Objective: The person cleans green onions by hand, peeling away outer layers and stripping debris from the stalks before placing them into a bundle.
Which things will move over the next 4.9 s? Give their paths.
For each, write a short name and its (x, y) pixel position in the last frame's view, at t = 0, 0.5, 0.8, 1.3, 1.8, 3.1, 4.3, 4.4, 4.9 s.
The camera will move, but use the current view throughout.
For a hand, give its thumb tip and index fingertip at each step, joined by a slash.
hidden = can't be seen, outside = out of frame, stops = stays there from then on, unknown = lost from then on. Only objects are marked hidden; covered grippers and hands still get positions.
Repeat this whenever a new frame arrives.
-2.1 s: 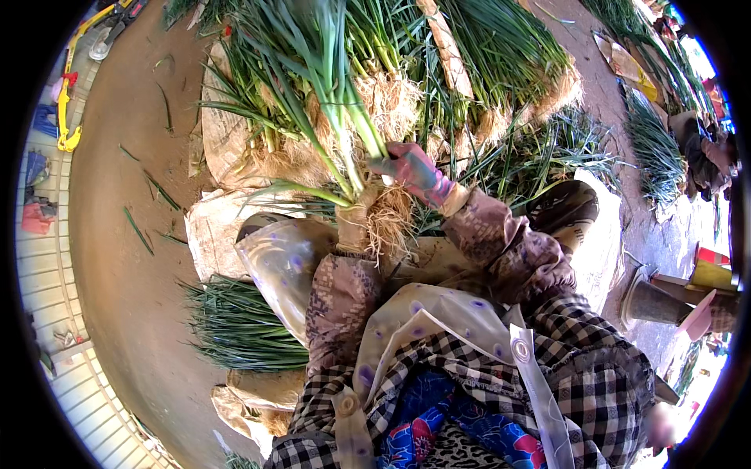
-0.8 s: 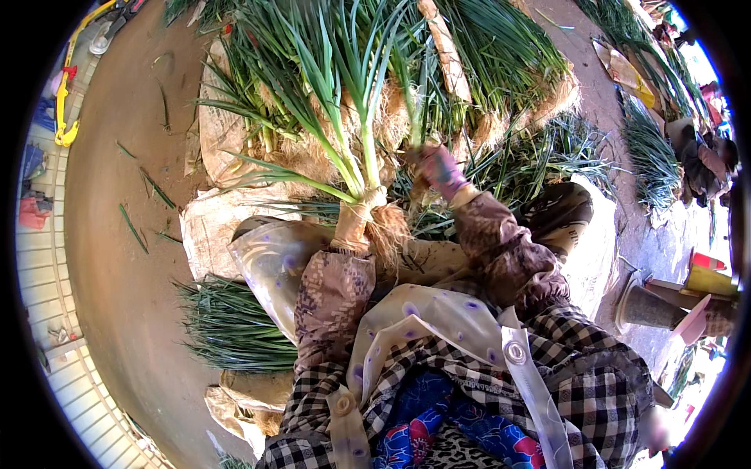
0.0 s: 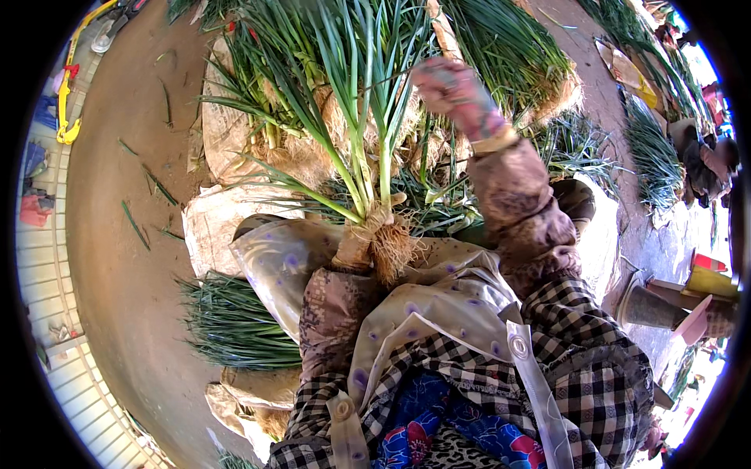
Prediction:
bundle of green onions: (358, 158) (347, 165) (223, 117) (297, 171) (332, 150) (333, 160) (330, 166) (327, 164) (336, 166)
handful of green onions: hidden hidden hidden (320, 50) (384, 97) (373, 100) (376, 113) (374, 110) (384, 118)
left hand: (389, 209)/(390, 190) (371, 206)/(389, 186) (248, 134)/(271, 101) (335, 166)/(349, 152) (385, 166)/(385, 164) (372, 171)/(374, 176) (381, 183)/(384, 179) (383, 183)/(386, 178) (390, 184)/(393, 180)
right hand: (422, 78)/(416, 72) (567, 142)/(559, 129) (454, 156)/(461, 147) (367, 69)/(370, 74) (426, 160)/(418, 150) (493, 182)/(492, 182) (394, 120)/(400, 119) (397, 118)/(404, 121) (393, 234)/(393, 238)

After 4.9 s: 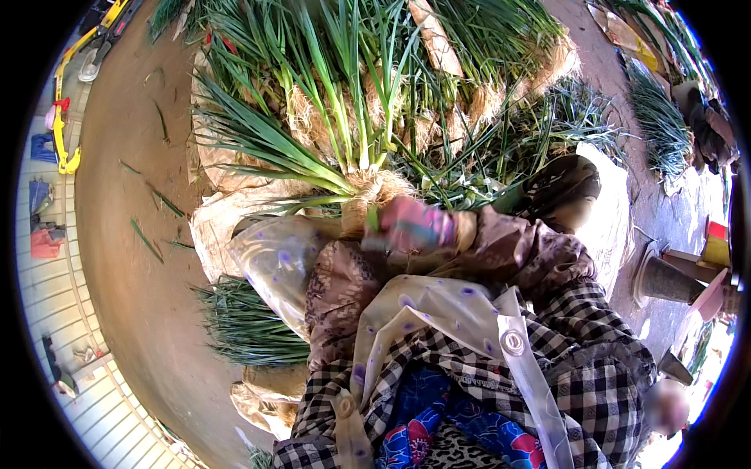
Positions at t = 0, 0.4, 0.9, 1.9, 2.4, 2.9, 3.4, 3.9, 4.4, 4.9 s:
bundle of green onions: (315, 171) (307, 180) (314, 176) (310, 181) (307, 181) (302, 186) (310, 183) (316, 182) (307, 187) (315, 184)
handful of green onions: (354, 115) (344, 121) (353, 119) (348, 126) (347, 124) (318, 128) (336, 133) (341, 134) (335, 139) (344, 136)
left hand: (370, 181)/(374, 176) (363, 186)/(367, 181) (367, 182)/(372, 177) (361, 189)/(370, 186) (350, 202)/(362, 183) (345, 210)/(359, 197) (374, 195)/(380, 189) (379, 190)/(384, 184) (371, 195)/(371, 188) (370, 191)/(376, 186)
right hand: (378, 232)/(379, 235) (370, 148)/(368, 151) (429, 192)/(422, 173) (397, 261)/(395, 259) (371, 149)/(359, 145) (340, 175)/(344, 158) (359, 128)/(355, 126) (437, 207)/(442, 202) (375, 174)/(377, 169) (471, 179)/(472, 162)

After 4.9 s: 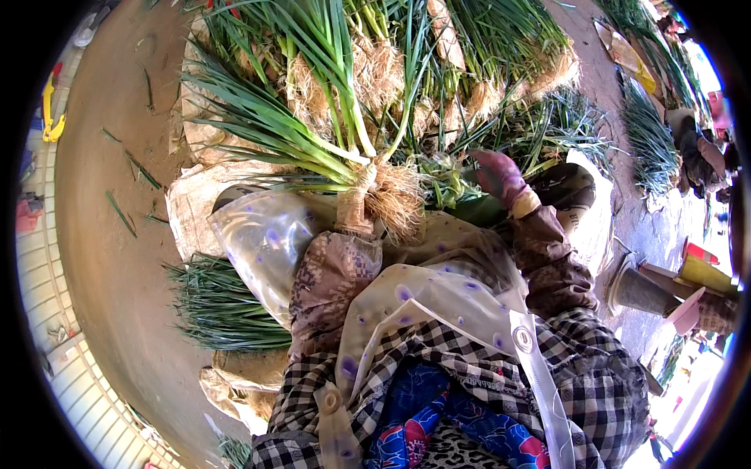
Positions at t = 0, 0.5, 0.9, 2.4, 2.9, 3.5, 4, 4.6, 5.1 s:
bundle of green onions: (311, 155) (297, 160) (295, 161) (311, 155) (300, 164) (294, 159) (311, 158) (317, 159) (305, 166)
handful of green onions: (350, 108) (358, 103) (364, 110) (426, 97) (397, 108) (494, 115) (419, 102) (348, 121) hidden
left hand: (369, 168)/(375, 164) (355, 169)/(366, 164) (344, 164)/(357, 158) (363, 169)/(366, 167) (352, 173)/(362, 172) (344, 166)/(349, 168) (363, 172)/(371, 170) (355, 177)/(365, 163) (352, 172)/(359, 163)
right hand: (471, 169)/(474, 154) (374, 149)/(375, 148) (397, 155)/(389, 155) (420, 129)/(412, 121) (384, 137)/(381, 144) (477, 148)/(479, 149) (408, 133)/(396, 129) (380, 155)/(385, 145) (342, 126)/(345, 120)

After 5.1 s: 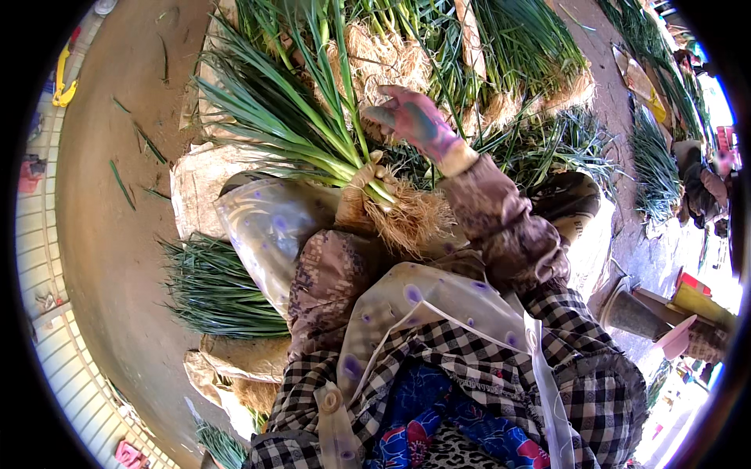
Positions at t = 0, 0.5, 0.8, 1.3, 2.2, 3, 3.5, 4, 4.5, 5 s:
bundle of green onions: (323, 152) (333, 153) (169, 183) (272, 103) (322, 140) (325, 141) (309, 143) (311, 153) (316, 157) (330, 157)
small bunch of green onions: hidden hidden hidden hidden (384, 70) (388, 83) (372, 80) (312, 57) (382, 48) (395, 56)
left hand: (370, 164)/(378, 156) (363, 178)/(379, 163) (269, 152)/(292, 129) (280, 108)/(322, 100) (371, 155)/(376, 152) (367, 152)/(376, 150) (323, 168)/(346, 150) (344, 162)/(356, 151) (360, 172)/(363, 165) (386, 182)/(381, 169)
right hand: (367, 116)/(369, 111) (409, 94)/(405, 95) (440, 212)/(440, 208) (411, 59)/(417, 55) (432, 118)/(432, 98) (491, 148)/(488, 151) (401, 128)/(391, 124) (327, 111)/(346, 99) (415, 97)/(429, 82) (360, 87)/(366, 85)

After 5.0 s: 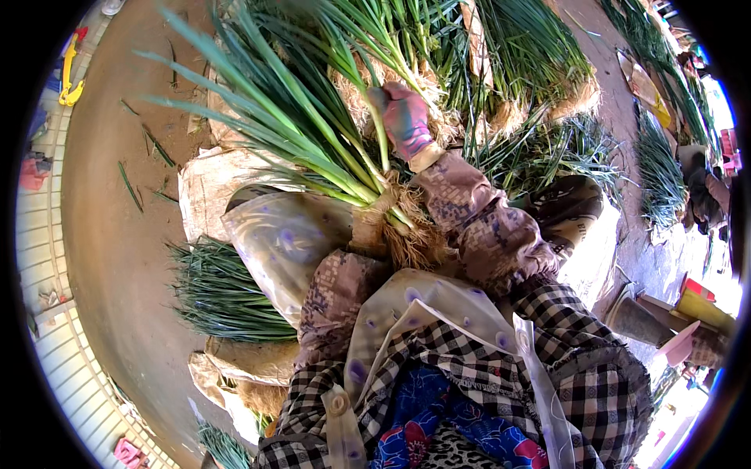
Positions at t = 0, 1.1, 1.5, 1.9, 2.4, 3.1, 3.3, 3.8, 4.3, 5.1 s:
bundle of green onions: (340, 166) (330, 171) (339, 167) (334, 164) (332, 155) (340, 152) (329, 168) (317, 163) (341, 161) (325, 165)
small bunch of green onions: (390, 59) (390, 59) (390, 59) (390, 59) (390, 59) (403, 85) (371, 116) (357, 114) (375, 101) (393, 130)
left hand: (394, 191)/(390, 179) (372, 197)/(384, 189) (386, 190)/(391, 181) (369, 173)/(374, 162) (370, 175)/(368, 148) (368, 173)/(373, 162) (374, 180)/(382, 171) (353, 179)/(363, 177) (382, 182)/(384, 179) (379, 184)/(391, 189)
right hand: (369, 98)/(374, 97) (398, 229)/(397, 225) (426, 173)/(415, 155) (405, 149)/(404, 142) (417, 162)/(404, 154) (415, 150)/(413, 141) (397, 179)/(395, 178) (407, 201)/(404, 198) (362, 118)/(361, 112) (383, 247)/(388, 242)

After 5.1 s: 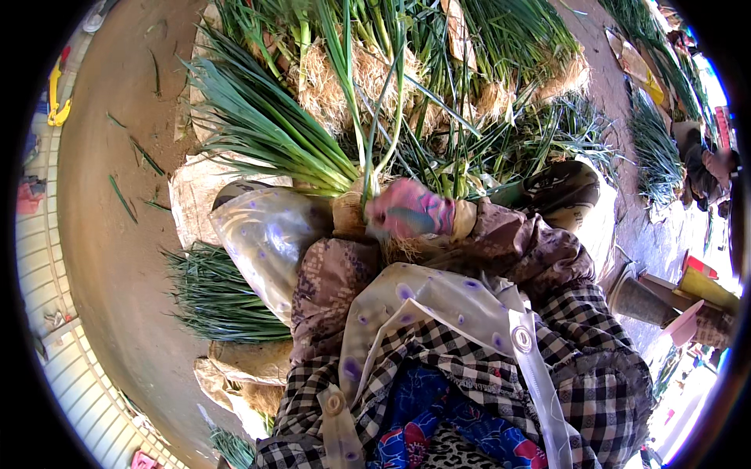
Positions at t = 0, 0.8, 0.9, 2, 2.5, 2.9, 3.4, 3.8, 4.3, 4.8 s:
bundle of green onions: (311, 158) (315, 154) (312, 159) (317, 159) (317, 161) (317, 159) (313, 156) (246, 158) (285, 96) (310, 129)
small bunch of green onions: (373, 117) (372, 108) (367, 111) (375, 104) (376, 97) hidden hidden hidden hidden hidden
handful of green onions: hidden hidden hidden hidden hidden (391, 28) (391, 28) (391, 28) (391, 28) (383, 53)
left hand: (367, 174)/(379, 178) (366, 170)/(363, 164) (362, 179)/(362, 174) (363, 170)/(376, 159) (357, 179)/(367, 169) (351, 177)/(362, 144) (354, 181)/(355, 148) (262, 205)/(297, 145) (288, 116)/(321, 94) (351, 140)/(358, 122)
right hand: (371, 238)/(377, 233) (379, 183)/(385, 185) (379, 213)/(384, 214) (422, 183)/(421, 174) (389, 151)/(383, 153) (443, 138)/(439, 140) (364, 190)/(362, 189) (477, 155)/(482, 156) (429, 82)/(431, 76) (393, 119)/(395, 120)

